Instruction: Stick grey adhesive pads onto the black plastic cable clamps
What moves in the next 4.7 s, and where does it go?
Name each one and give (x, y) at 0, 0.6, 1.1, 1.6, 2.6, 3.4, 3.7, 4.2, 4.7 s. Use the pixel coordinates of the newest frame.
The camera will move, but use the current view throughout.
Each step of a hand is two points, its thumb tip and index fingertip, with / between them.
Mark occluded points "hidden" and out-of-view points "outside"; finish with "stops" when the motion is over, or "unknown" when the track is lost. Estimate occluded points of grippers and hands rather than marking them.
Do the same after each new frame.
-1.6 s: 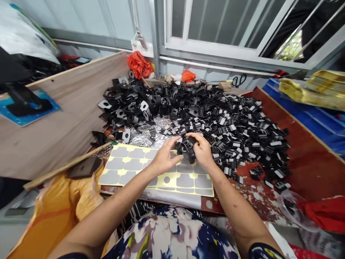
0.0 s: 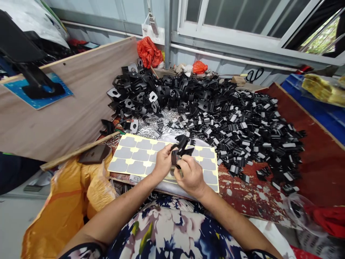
black plastic cable clamp: (181, 150) (174, 144) (165, 155) (157, 150) (172, 158) stops
grey adhesive pad: (190, 163) (190, 163) (190, 163) (190, 163) (175, 165) (174, 166) stops
left hand: (177, 147)/(172, 154) (170, 149)/(170, 150) (167, 152)/(162, 145) (161, 151)/(159, 142) (167, 147)/(176, 149) (168, 152)/(175, 149) (168, 153)/(174, 149) (176, 165)/(171, 154) (177, 162)/(172, 148)
right hand: (181, 165)/(178, 161) (182, 152)/(179, 148) (169, 182)/(160, 185) (184, 167)/(179, 168) (184, 163)/(183, 160) (182, 163)/(183, 159) (181, 163)/(181, 161) (179, 166)/(178, 162) (182, 162)/(180, 162)

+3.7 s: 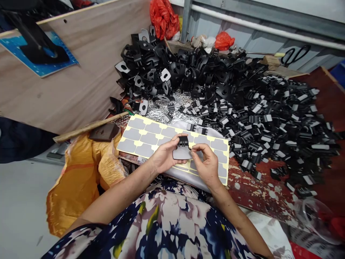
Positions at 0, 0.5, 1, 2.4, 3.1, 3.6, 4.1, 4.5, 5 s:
black plastic cable clamp: (182, 147) (181, 147) (183, 146) (164, 137) hidden hidden hidden hidden hidden
black plastic cable clamp: hidden hidden hidden hidden hidden hidden (192, 129) (171, 130) (171, 128)
grey adhesive pad: (182, 153) (181, 155) (184, 155) (167, 144) hidden hidden hidden hidden hidden
grey adhesive pad: (184, 136) (184, 136) (184, 136) (184, 136) (184, 136) (184, 136) (184, 136) (184, 136) (190, 144)
left hand: (180, 139)/(186, 136) (186, 153)/(182, 141) (188, 150)/(184, 135) (171, 141)/(167, 138) (173, 81)/(170, 75) (187, 136)/(183, 136) (195, 141)/(192, 120) (175, 130)/(172, 119) (176, 128)/(172, 118)
right hand: (193, 152)/(193, 149) (190, 155)/(190, 150) (193, 150)/(191, 151) outside unknown

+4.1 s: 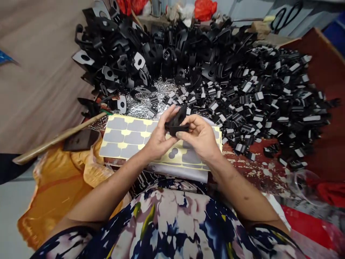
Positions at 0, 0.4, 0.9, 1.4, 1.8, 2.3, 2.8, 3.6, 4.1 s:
black plastic cable clamp: (177, 122) (157, 125) (156, 122) (169, 131) (167, 132) (163, 132) (162, 131) (159, 133) (159, 138)
grey adhesive pad: (174, 129) (174, 129) (180, 136) (173, 139) (170, 139) (167, 138) (166, 138) (164, 145) (164, 147)
left hand: (182, 135)/(175, 111) (160, 124)/(156, 112) (161, 123)/(156, 111) (160, 117)/(173, 119) (156, 116)/(171, 119) (153, 117)/(165, 119) (159, 130)/(163, 118) (168, 134)/(159, 124) (171, 137)/(160, 127)
right hand: (180, 126)/(185, 119) (186, 133)/(178, 132) (187, 137)/(188, 128) (183, 135)/(182, 127) (179, 135)/(178, 129) (175, 135)/(173, 129) (174, 133)/(172, 126) (173, 138)/(168, 129) (171, 139)/(169, 125)

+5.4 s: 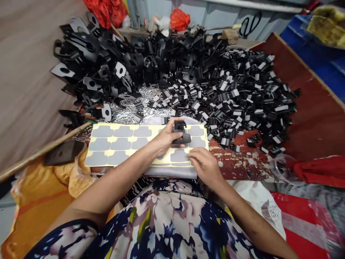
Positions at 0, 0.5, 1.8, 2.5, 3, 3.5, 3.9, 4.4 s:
black plastic cable clamp: (181, 133) (187, 134) (176, 143) (174, 142) (174, 144) (172, 140) (167, 137) (163, 147)
grey adhesive pad: (180, 155) (181, 184) (177, 149) (178, 151) (177, 152) (175, 149) (172, 145) (160, 155)
left hand: (185, 133)/(183, 122) (192, 137)/(187, 124) (172, 134)/(178, 131) (182, 145)/(175, 134) (180, 145)/(175, 133) (181, 143)/(173, 131) (176, 141)/(168, 127) (161, 150)/(170, 134)
right hand: (193, 154)/(188, 154) (196, 176)/(196, 173) (187, 146)/(190, 144) (184, 147)/(188, 140) (183, 148)/(191, 140) (184, 147)/(182, 145) (186, 139)/(184, 139) (174, 161)/(168, 150)

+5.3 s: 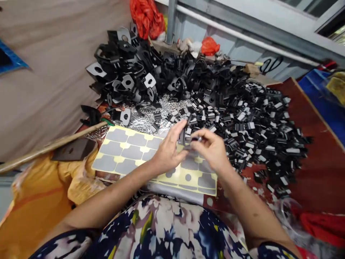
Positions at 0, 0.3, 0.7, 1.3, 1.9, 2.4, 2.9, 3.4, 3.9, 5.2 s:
black plastic cable clamp: (187, 137) (196, 166) (196, 165) (176, 151) (189, 163) (187, 163) (185, 160) (183, 161) (190, 161) hidden
left hand: (186, 149)/(187, 124) (192, 163)/(202, 158) (196, 169)/(200, 148) (183, 151)/(175, 139) (188, 153)/(192, 149) (188, 154)/(192, 150) (193, 167)/(189, 150) (194, 166)/(184, 153) (192, 166)/(190, 161) unknown
right hand: (193, 136)/(194, 132) (206, 170)/(202, 166) (208, 167)/(201, 165) (206, 182)/(201, 180) (201, 167)/(204, 163) (197, 166)/(199, 162) (195, 166)/(198, 160) (194, 167)/(199, 159) (199, 164)/(195, 163) (172, 175)/(175, 153)

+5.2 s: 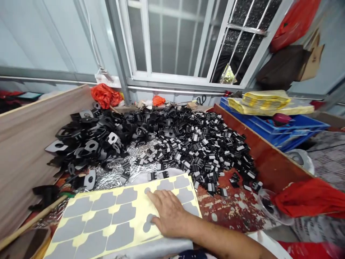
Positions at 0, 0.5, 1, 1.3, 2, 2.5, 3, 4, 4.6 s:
black plastic cable clamp: hidden hidden (171, 148) (160, 208) (147, 185) (153, 199) (152, 199) (155, 200) (151, 206)
grey adhesive pad: (165, 185) (165, 185) (165, 185) (165, 191) (166, 210) (155, 207) (154, 208) (159, 210) (148, 222)
right hand: (150, 225)/(148, 196) (187, 126)/(190, 128) (182, 150)/(174, 151) (174, 204)/(164, 202) (181, 199)/(177, 190) (168, 196)/(167, 188) (165, 198)/(165, 191) (166, 201)/(164, 196) (160, 214)/(159, 217)

